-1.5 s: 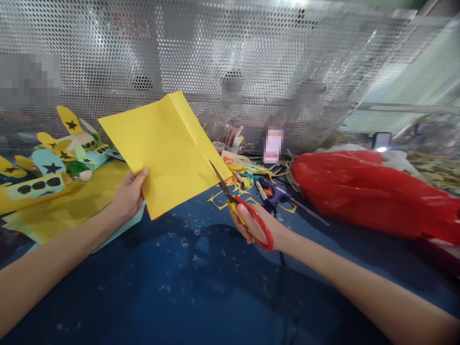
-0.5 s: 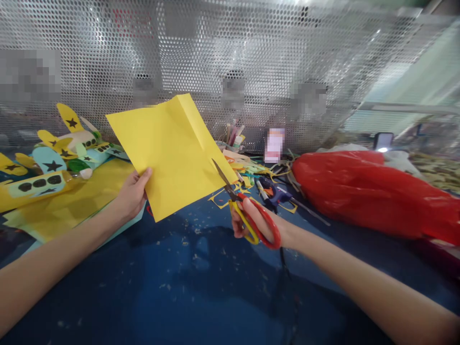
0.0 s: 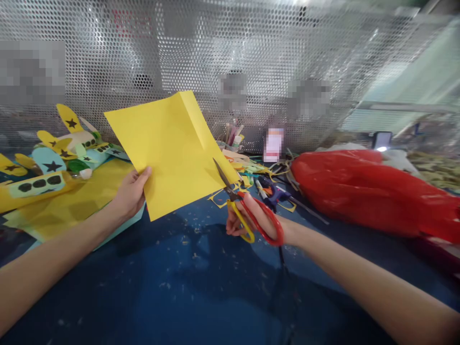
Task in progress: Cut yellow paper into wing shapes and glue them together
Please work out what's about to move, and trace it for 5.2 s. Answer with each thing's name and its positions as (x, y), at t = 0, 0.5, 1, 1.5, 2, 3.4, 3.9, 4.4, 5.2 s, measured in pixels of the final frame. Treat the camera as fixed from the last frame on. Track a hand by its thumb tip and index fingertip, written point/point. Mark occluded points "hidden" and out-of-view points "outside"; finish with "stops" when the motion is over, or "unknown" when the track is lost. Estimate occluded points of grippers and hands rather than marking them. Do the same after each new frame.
yellow paper sheet: (170, 153) (171, 158) (177, 163) (177, 163) (157, 153) (180, 165) (177, 162) (177, 162) (185, 170)
left hand: (155, 167)/(159, 165) (158, 168)/(162, 169) (162, 171)/(166, 170) (160, 173)/(166, 169) (146, 167)/(152, 162) (163, 174)/(167, 169) (163, 173)/(167, 168) (163, 174)/(167, 169) (164, 175)/(169, 173)
right hand: (237, 191)/(233, 222) (243, 186)/(232, 225) (234, 192)/(233, 221) (238, 189)/(232, 221) (242, 189)/(244, 230) (240, 192)/(242, 226) unknown

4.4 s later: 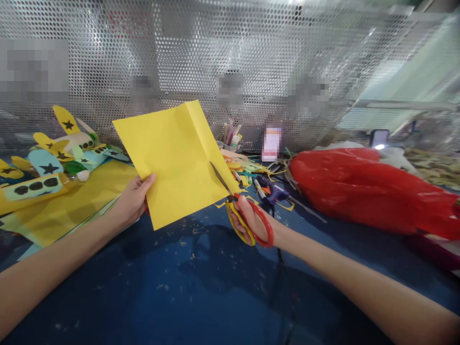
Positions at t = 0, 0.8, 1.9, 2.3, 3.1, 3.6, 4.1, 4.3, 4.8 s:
yellow paper sheet: (174, 163) (182, 171) (188, 176) (188, 178) (186, 179) (187, 184) (183, 191) (169, 178) (193, 218)
red and yellow scissors: hidden (241, 206) (244, 203) (243, 203) (246, 202) (246, 201) (245, 206) (246, 208) (263, 185)
left hand: (160, 175)/(165, 170) (161, 176)/(166, 174) (168, 182)/(173, 181) (170, 182)/(173, 182) (169, 184)/(172, 182) (170, 187)/(174, 181) (170, 188)/(171, 183) (162, 180)/(160, 174) (180, 206)/(184, 201)

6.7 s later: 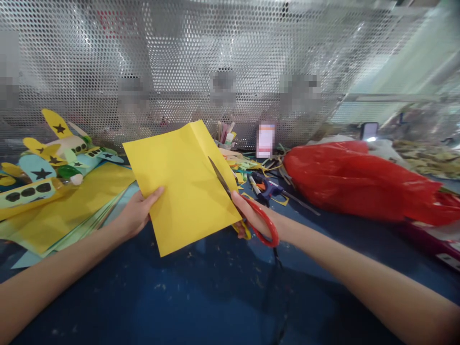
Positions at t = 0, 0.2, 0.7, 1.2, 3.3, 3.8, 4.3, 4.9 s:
yellow paper sheet: (183, 187) (184, 186) (184, 187) (185, 189) (157, 164) (154, 168) (148, 200) (162, 208)
red and yellow scissors: (244, 207) (244, 206) (243, 204) (242, 203) (232, 179) (221, 185) (245, 192) (226, 190)
left hand: (167, 188)/(170, 184) (167, 190)/(171, 185) (168, 191)/(172, 185) (170, 192)/(173, 186) (133, 119)/(143, 108) (127, 140)/(141, 112) (114, 131)/(132, 98) (126, 133)/(142, 111)
right hand: (229, 191)/(235, 222) (228, 191)/(227, 217) (228, 191)/(228, 213) (231, 187)/(233, 216) (217, 175)/(223, 196) (211, 185)/(198, 197) (233, 180)/(205, 196) (204, 188)/(197, 199)

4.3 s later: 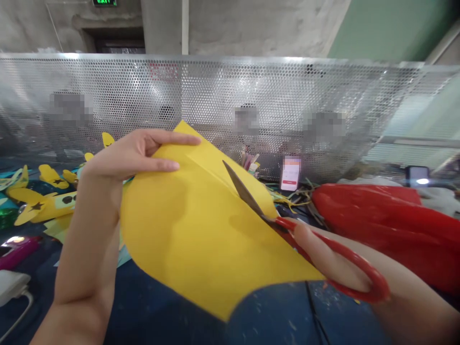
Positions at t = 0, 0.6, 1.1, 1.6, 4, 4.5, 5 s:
yellow paper sheet: (198, 225) (198, 233) (197, 238) (197, 237) (200, 234) (208, 239) (210, 243)
red and yellow scissors: (291, 233) (266, 227) (262, 229) (260, 228) hidden (257, 228) (258, 230)
left hand: (182, 165)/(196, 141) (180, 163)/(192, 146) (182, 183)/(200, 157) (182, 180)/(202, 159) (186, 182)/(207, 158) (194, 193)/(219, 165) (198, 195)/(223, 168)
right hand: (284, 222)/(242, 228) (248, 222)/(232, 229) (247, 224)/(230, 237) (250, 219)/(239, 243) unknown

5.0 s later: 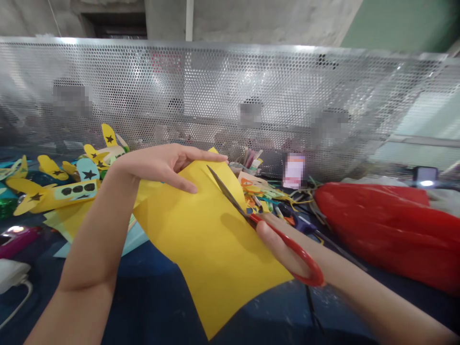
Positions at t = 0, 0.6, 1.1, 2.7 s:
left hand: (200, 190)/(227, 162) (199, 191)/(228, 159) (199, 189)/(226, 159) (210, 199)/(236, 161)
right hand: (250, 222)/(250, 244) (252, 219)/(259, 238) (256, 218)/(258, 239) unknown

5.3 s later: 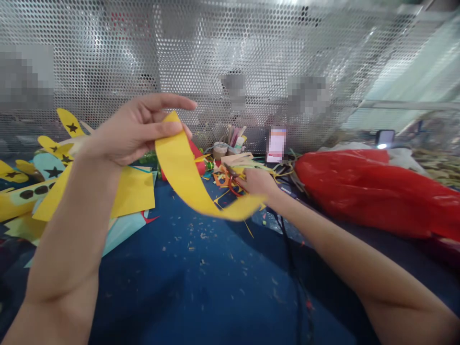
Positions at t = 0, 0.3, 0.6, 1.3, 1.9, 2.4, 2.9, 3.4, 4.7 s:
yellow paper strip: (191, 187) (220, 219) (214, 227) (194, 191) (204, 186) (205, 188) (206, 189) (206, 189) (207, 186)
left hand: (183, 127)/(194, 108) (211, 182)/(214, 177) (196, 185)/(194, 180) (196, 187)/(196, 180) (193, 181)/(192, 174) (194, 183)/(193, 176) (194, 180)/(192, 177) (195, 178)/(192, 180) (188, 174)/(188, 177)
right hand: (234, 176)/(240, 181) (212, 199)/(211, 183) (210, 210)/(203, 212) (208, 199)/(216, 202) (216, 194)/(222, 192) (218, 194)/(217, 189) (212, 193)/(214, 193) (213, 192)/(214, 194) (225, 175)/(217, 192)

